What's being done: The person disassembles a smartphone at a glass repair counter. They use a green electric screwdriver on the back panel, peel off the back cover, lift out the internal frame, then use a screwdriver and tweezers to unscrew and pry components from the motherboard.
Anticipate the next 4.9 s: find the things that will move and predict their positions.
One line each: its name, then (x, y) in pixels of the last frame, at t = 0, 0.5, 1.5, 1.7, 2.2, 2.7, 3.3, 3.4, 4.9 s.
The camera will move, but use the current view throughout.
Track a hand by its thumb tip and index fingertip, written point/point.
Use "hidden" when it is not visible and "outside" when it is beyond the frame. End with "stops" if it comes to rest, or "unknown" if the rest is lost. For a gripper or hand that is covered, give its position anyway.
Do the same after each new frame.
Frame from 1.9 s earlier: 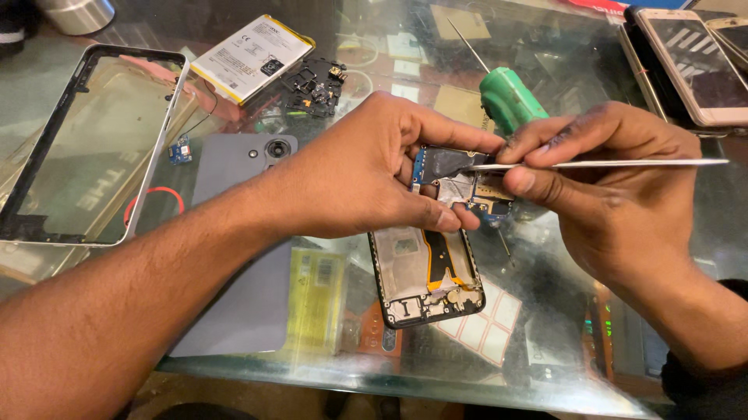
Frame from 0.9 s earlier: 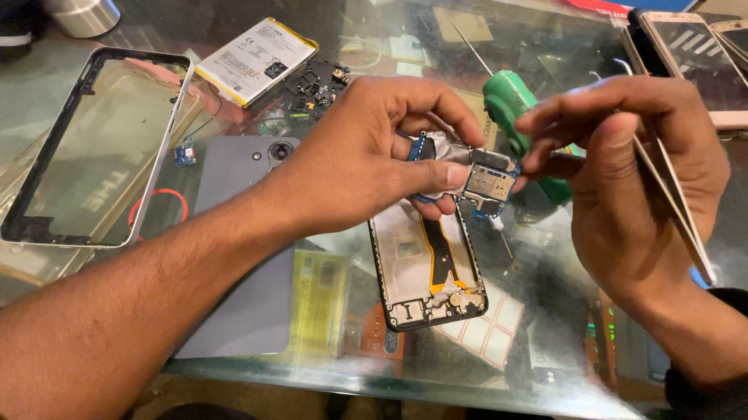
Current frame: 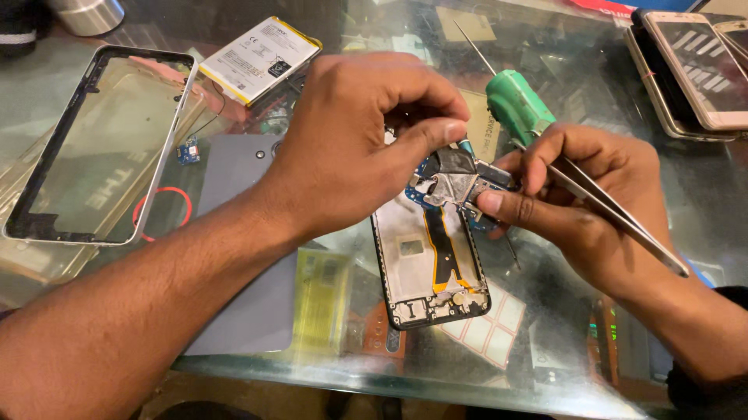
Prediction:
blue phone motherboard: (462, 183) (462, 183) (464, 192) (466, 199) (459, 192) (466, 199) (462, 201) stops
metal tweezers: (608, 207) (604, 207) (609, 207) (614, 199) (641, 193) (615, 210) (591, 203) (592, 203) (571, 239)
left hand: (454, 133)/(452, 118) (457, 147)/(446, 135) (459, 164)/(479, 128) (446, 221)/(484, 156) (447, 225)/(483, 151) (447, 230)/(488, 160) (454, 228)/(476, 163) (453, 232)/(479, 165) (453, 230)/(482, 170)
right hand: (492, 200)/(530, 196) (492, 198)/(528, 193) (493, 195)/(525, 189) (501, 181)/(530, 161) (556, 157)/(541, 139) (511, 206)/(515, 184) (502, 209)/(508, 178) (501, 208)/(510, 178) (488, 221)/(499, 204)

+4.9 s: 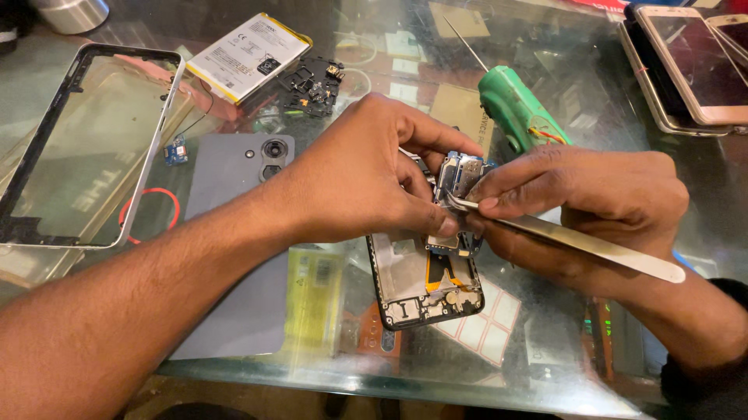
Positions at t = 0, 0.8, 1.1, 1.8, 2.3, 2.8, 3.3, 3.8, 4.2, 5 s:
metal tweezers: (566, 236) (575, 228) (571, 228) (578, 217) (567, 230) (570, 227) (568, 235) (571, 232) (565, 235) (572, 231)

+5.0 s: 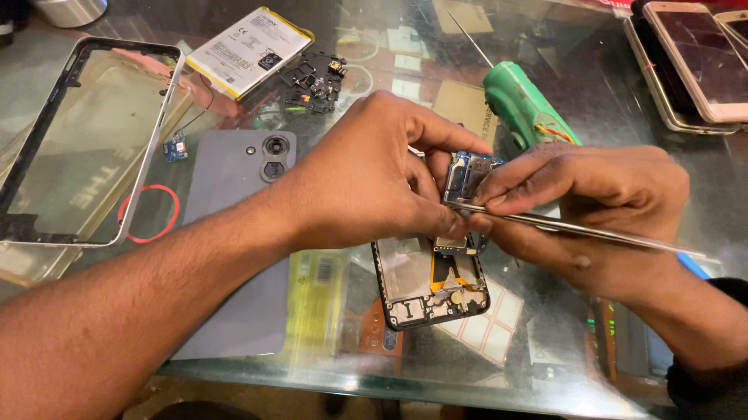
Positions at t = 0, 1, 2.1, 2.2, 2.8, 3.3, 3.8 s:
metal tweezers: (577, 230) (582, 231) (584, 229) (584, 230) (607, 210) (599, 213) (594, 214)
right hand: (486, 215)/(500, 208) (490, 213)/(505, 209) (490, 209)/(503, 202) (490, 210)/(506, 201) (509, 215)/(519, 194) (498, 220)/(509, 204) (495, 220)/(509, 207)

